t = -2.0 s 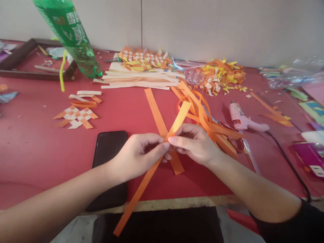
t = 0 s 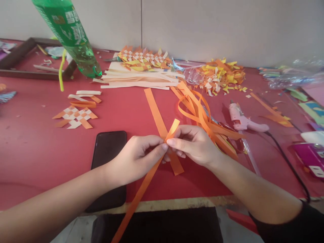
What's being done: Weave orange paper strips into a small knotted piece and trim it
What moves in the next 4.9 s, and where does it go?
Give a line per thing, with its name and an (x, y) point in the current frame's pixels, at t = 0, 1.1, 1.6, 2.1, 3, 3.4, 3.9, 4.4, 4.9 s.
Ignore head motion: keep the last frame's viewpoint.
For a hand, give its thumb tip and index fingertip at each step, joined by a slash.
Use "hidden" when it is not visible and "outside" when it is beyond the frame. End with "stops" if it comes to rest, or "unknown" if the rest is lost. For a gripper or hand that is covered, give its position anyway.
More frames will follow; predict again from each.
long orange paper strip: (143, 188) (137, 189) (192, 163) (189, 178) (193, 183) (186, 170) (175, 160) (163, 136) (134, 112)
left hand: (168, 145)/(169, 159) (166, 141)/(165, 152) (158, 126)/(153, 128) (164, 134)/(158, 135) (169, 145)/(165, 147) (152, 121)/(146, 126) (174, 146)/(168, 144) (167, 136)/(161, 139) (151, 119)/(150, 121)
right hand: (167, 142)/(175, 145) (178, 124)/(185, 132) (174, 129)/(174, 134) (168, 142)/(173, 143) (169, 144)/(172, 144) (168, 145)/(172, 145) (169, 145)/(172, 146) (170, 143)/(173, 144) (171, 143)/(174, 144)

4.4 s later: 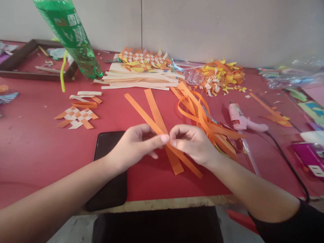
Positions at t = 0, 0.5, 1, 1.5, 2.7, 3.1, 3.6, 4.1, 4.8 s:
long orange paper strip: (163, 136) (134, 112) (128, 113) (176, 148) (196, 185) (191, 189) (188, 189) (188, 164) (177, 158)
left hand: (167, 136)/(162, 139) (151, 119)/(151, 121) (130, 106)/(123, 117) (172, 146)/(166, 142) (167, 140)/(159, 137) (168, 145)/(163, 142) (169, 145)/(167, 146) (149, 119)/(146, 122) (167, 134)/(158, 136)
right hand: (170, 143)/(173, 144) (171, 143)/(174, 143) (181, 139)/(185, 140) (170, 137)/(177, 146) (167, 138)/(170, 138) (168, 141)/(171, 142) (170, 144)/(173, 145) stops

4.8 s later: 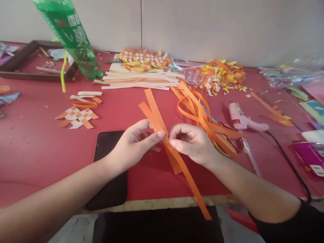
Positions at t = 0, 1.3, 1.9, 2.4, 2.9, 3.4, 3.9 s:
long orange paper strip: (177, 157) (161, 138) (190, 156) (190, 158) (191, 157) (205, 163) (201, 173)
left hand: (167, 133)/(158, 135) (133, 109)/(131, 119) (156, 126)/(150, 113) (151, 121)/(145, 108) (150, 121)/(145, 109) (162, 137)/(162, 135) (162, 135)/(162, 143)
right hand: (169, 142)/(173, 143) (187, 128)/(190, 132) (177, 140)/(180, 151) (174, 145)/(180, 154) (176, 144)/(182, 154) (180, 134)/(173, 159) (179, 142)/(171, 156)

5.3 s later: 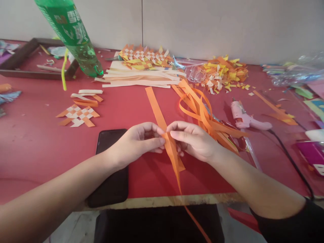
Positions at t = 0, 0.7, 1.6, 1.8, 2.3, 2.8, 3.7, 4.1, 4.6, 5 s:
long orange paper strip: (179, 187) (169, 196) (172, 194) (173, 194) (174, 192) (176, 192) (176, 189) (176, 188) (179, 187) (181, 186)
left hand: (167, 139)/(163, 136) (169, 144)/(165, 149) (168, 141)/(165, 147) (168, 140)/(166, 147) (169, 140)/(167, 146) (168, 138)/(165, 146) (169, 139)/(163, 147) (168, 139)/(164, 146) (168, 137)/(162, 145) (166, 135)/(160, 143)
right hand: (169, 133)/(168, 135) (166, 143)/(170, 144) (168, 141)/(172, 145) (168, 141)/(172, 145) (168, 141)/(172, 145) (168, 140)/(170, 143) (170, 138)/(173, 142) (170, 140)/(175, 143) (170, 142)/(174, 146) (171, 142)/(176, 146)

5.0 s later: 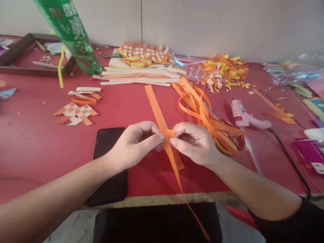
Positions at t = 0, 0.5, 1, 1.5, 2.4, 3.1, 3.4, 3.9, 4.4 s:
long orange paper strip: (180, 185) (175, 181) (175, 179) (172, 178) (168, 175) (177, 171) (170, 169) (174, 165) (173, 164)
left hand: (166, 134)/(159, 141) (171, 138)/(166, 145) (168, 134)/(162, 141) (167, 133)/(161, 139) (170, 137)/(165, 143) (169, 135)/(166, 141) (171, 139)/(167, 144) (170, 135)/(165, 142) (174, 144)/(166, 145)
right hand: (170, 140)/(175, 145) (172, 134)/(178, 142) (170, 138)/(177, 144) (170, 137)/(177, 143) (172, 136)/(176, 142) (172, 133)/(177, 140) (172, 134)/(173, 144) (171, 133)/(176, 142) (170, 138)/(178, 146)

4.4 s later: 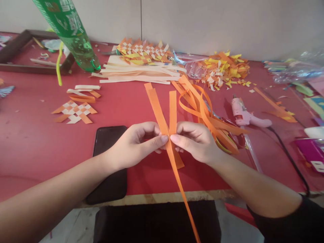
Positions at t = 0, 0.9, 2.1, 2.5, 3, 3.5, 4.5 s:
left hand: (174, 142)/(166, 143) (171, 136)/(166, 139) (169, 135)/(165, 143) (169, 136)/(165, 145) (170, 138)/(164, 145) (173, 143)/(175, 146) (170, 138)/(172, 143)

